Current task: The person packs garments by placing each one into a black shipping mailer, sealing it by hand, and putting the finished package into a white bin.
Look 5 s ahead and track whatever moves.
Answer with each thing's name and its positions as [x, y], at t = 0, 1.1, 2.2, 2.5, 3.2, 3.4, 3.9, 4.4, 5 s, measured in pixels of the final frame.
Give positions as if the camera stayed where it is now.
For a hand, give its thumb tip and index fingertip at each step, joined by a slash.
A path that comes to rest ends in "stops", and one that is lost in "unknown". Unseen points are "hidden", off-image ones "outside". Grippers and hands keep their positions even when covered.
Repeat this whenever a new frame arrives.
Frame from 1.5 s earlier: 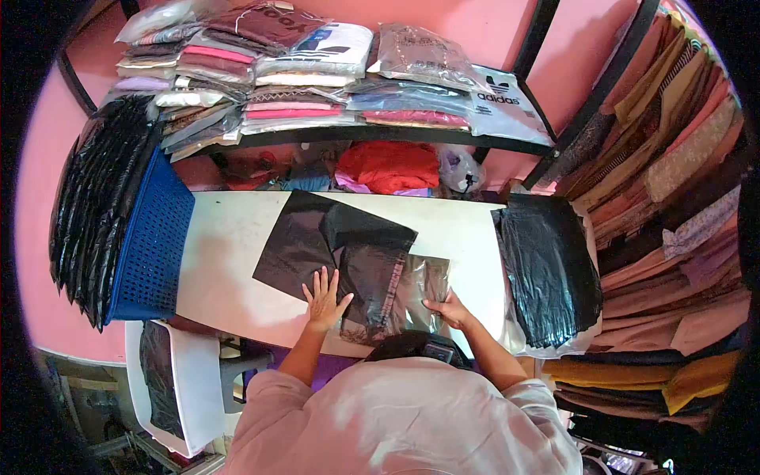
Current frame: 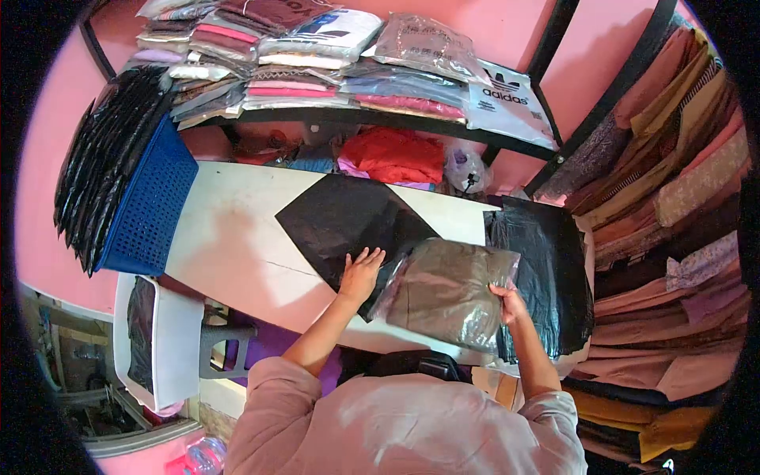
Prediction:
black plastic shipping mailer: [350, 232] [375, 238] [411, 234] [417, 220] [413, 270] [413, 275] [414, 274] [413, 275] [410, 279]
olive garment in clear plastic: [449, 291] [419, 299] [411, 300] hidden hidden hidden hidden hidden hidden
left hand: [376, 267]/[381, 251] [391, 290]/[404, 275] [358, 278]/[354, 261] [336, 218]/[337, 205] [346, 311]/[369, 309] [339, 315]/[361, 315] [349, 321]/[357, 311] [345, 318]/[354, 314] [339, 303]/[341, 294]
right hand: [491, 286]/[492, 272] [435, 313]/[430, 312] [465, 286]/[462, 290] [497, 250]/[495, 254] [464, 335]/[451, 316] [459, 339]/[444, 326] [454, 342]/[450, 321] [466, 349]/[449, 338] [463, 350]/[451, 337]

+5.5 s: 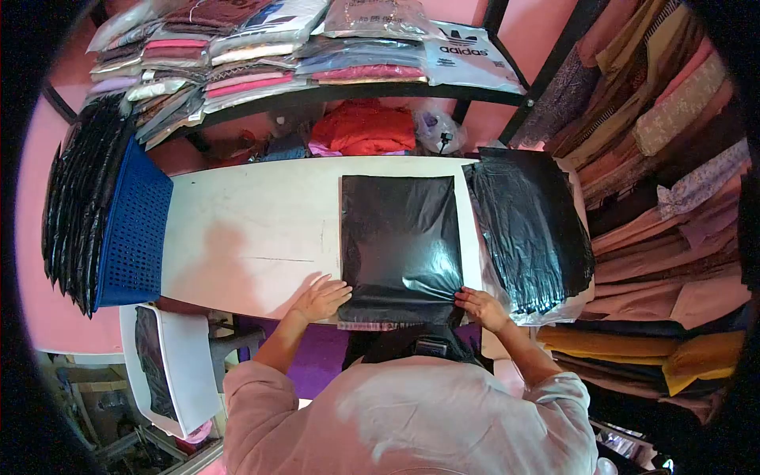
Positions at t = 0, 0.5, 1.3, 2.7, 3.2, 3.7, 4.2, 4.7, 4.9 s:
black plastic shipping mailer: [400, 247] [402, 233] [402, 233] [389, 259] [391, 268] [357, 314] [308, 358] [183, 366] [157, 374]
left hand: [338, 304]/[351, 296] [345, 282]/[344, 284] [344, 271]/[330, 260] [354, 238]/[347, 230] [348, 260]/[346, 258] [311, 322]/[310, 318] [263, 370]/[264, 363] [150, 385]/[154, 377] [132, 392]/[139, 387]
right hand: [469, 310]/[458, 303] [467, 276]/[465, 280] [428, 295]/[424, 266] [433, 284]/[464, 258] [407, 316]/[442, 316] [378, 348]/[388, 334] [326, 398]/[339, 377] [185, 390]/[189, 376] [154, 391]/[157, 380]

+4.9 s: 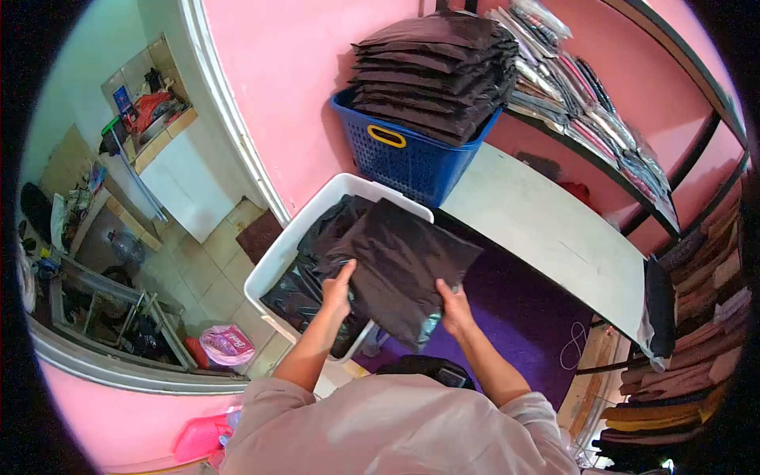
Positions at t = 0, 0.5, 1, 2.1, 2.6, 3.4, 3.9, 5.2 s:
black plastic shipping mailer: [398, 270] [339, 284] [332, 266] stops
left hand: [354, 262]/[353, 264] [291, 288]/[299, 291] [286, 289]/[276, 291] [455, 324]/[451, 309] [516, 338]/[512, 326] [573, 284]/[569, 263] [575, 283]/[565, 261] unknown
right hand: [440, 279]/[440, 271] [353, 311]/[362, 311] [367, 318]/[370, 308] [510, 373]/[512, 368] [550, 390]/[552, 385] [626, 313]/[627, 307] [652, 305]/[654, 306] [653, 305]/[653, 305]

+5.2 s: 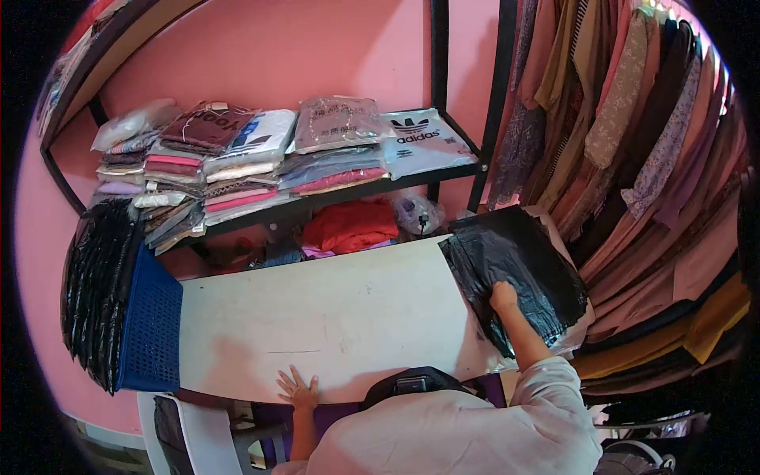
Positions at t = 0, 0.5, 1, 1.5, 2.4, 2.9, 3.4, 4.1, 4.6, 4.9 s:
black plastic shipping mailer: [517, 273] [523, 273] [475, 289] [362, 319] [347, 320] [311, 326] [305, 326] stops
maroon printed garment in clear plastic: [205, 125] [205, 125] [205, 125] [205, 125] [205, 125] [205, 125] [205, 125] [218, 134] [248, 162] [360, 308]
right hand: [495, 292]/[496, 289] [500, 291]/[503, 292] [416, 306]/[415, 306] [388, 353]/[383, 337] [400, 338]/[392, 320] [360, 347]/[359, 339] [246, 177]/[248, 171] [240, 130]/[243, 129] [288, 175]/[292, 166] [413, 318]/[410, 296]

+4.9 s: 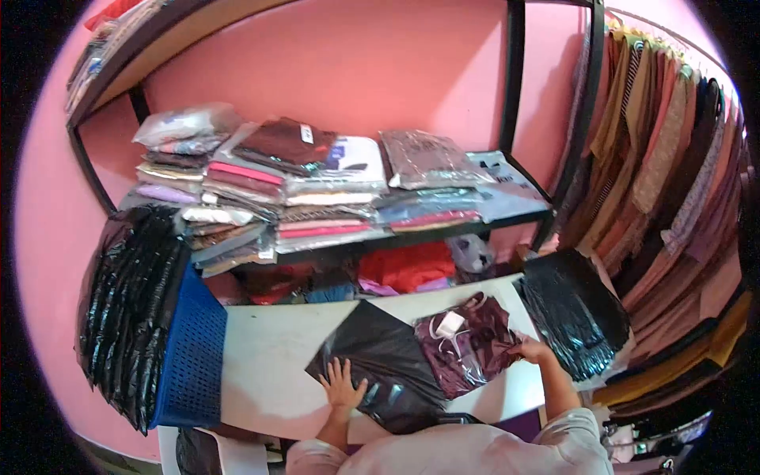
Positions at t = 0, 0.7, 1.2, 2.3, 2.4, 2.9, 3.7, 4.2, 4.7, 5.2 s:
black plastic shipping mailer: [380, 366] [380, 366] [380, 366] [416, 364] [417, 363] [415, 362] [436, 366] [443, 354] [441, 353] [449, 358]
maroon printed garment in clear plastic: [468, 344] [489, 352] [497, 350] [527, 354] [529, 352] [524, 395] [484, 418] [501, 399] [481, 415] [494, 404]
left hand: [366, 381]/[345, 360] [447, 374]/[432, 365] [495, 365]/[489, 357] [439, 420]/[429, 393] [432, 423]/[430, 394] [425, 407]/[426, 395] [450, 398]/[454, 384] [469, 395]/[477, 380] [452, 406]/[459, 392] [447, 424]/[442, 408]
right hand: [507, 351]/[502, 331] [514, 348]/[522, 336] [506, 371]/[512, 338] [542, 359]/[538, 344] [544, 357]/[540, 344] [552, 391]/[547, 386] [507, 410]/[495, 406] [508, 392]/[503, 384] [497, 390]/[509, 365] [520, 366]/[526, 356]

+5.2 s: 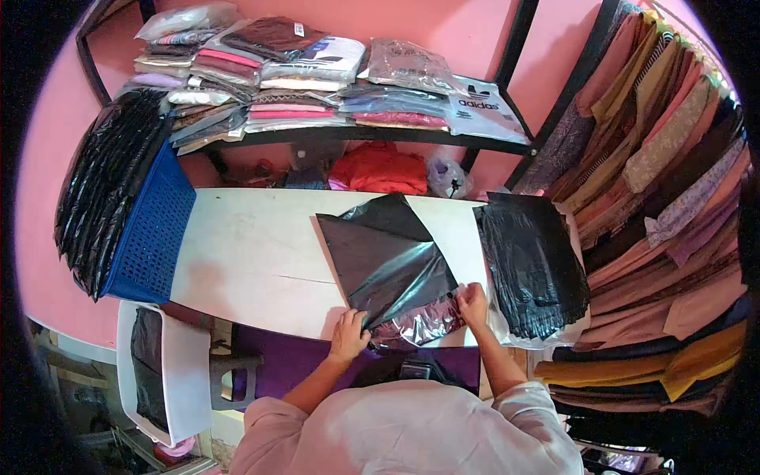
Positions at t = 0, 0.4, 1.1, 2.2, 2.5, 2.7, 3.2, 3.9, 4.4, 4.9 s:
black plastic shipping mailer: [386, 264] [388, 256] [410, 223] [405, 285] [404, 282] [403, 284] [403, 277] [405, 284] [404, 287] [405, 269]
maroon printed garment in clear plastic: [416, 323] [402, 320] [408, 241] hidden hidden hidden hidden hidden hidden hidden
left hand: [365, 331]/[363, 312] [347, 317]/[342, 312] [342, 236]/[341, 238] [350, 348]/[341, 345] [392, 284]/[388, 268] [392, 279]/[379, 253] [401, 246]/[386, 223] [342, 300]/[348, 281] [344, 332]/[368, 326] [355, 291]/[349, 304]
right hand: [458, 294]/[466, 287] [452, 293]/[453, 290] [478, 228]/[476, 232] [463, 341]/[466, 336] [425, 278]/[436, 261] [408, 279]/[423, 253] [409, 247]/[423, 225] [470, 306]/[468, 283] [466, 338]/[449, 322] [459, 288]/[459, 301]

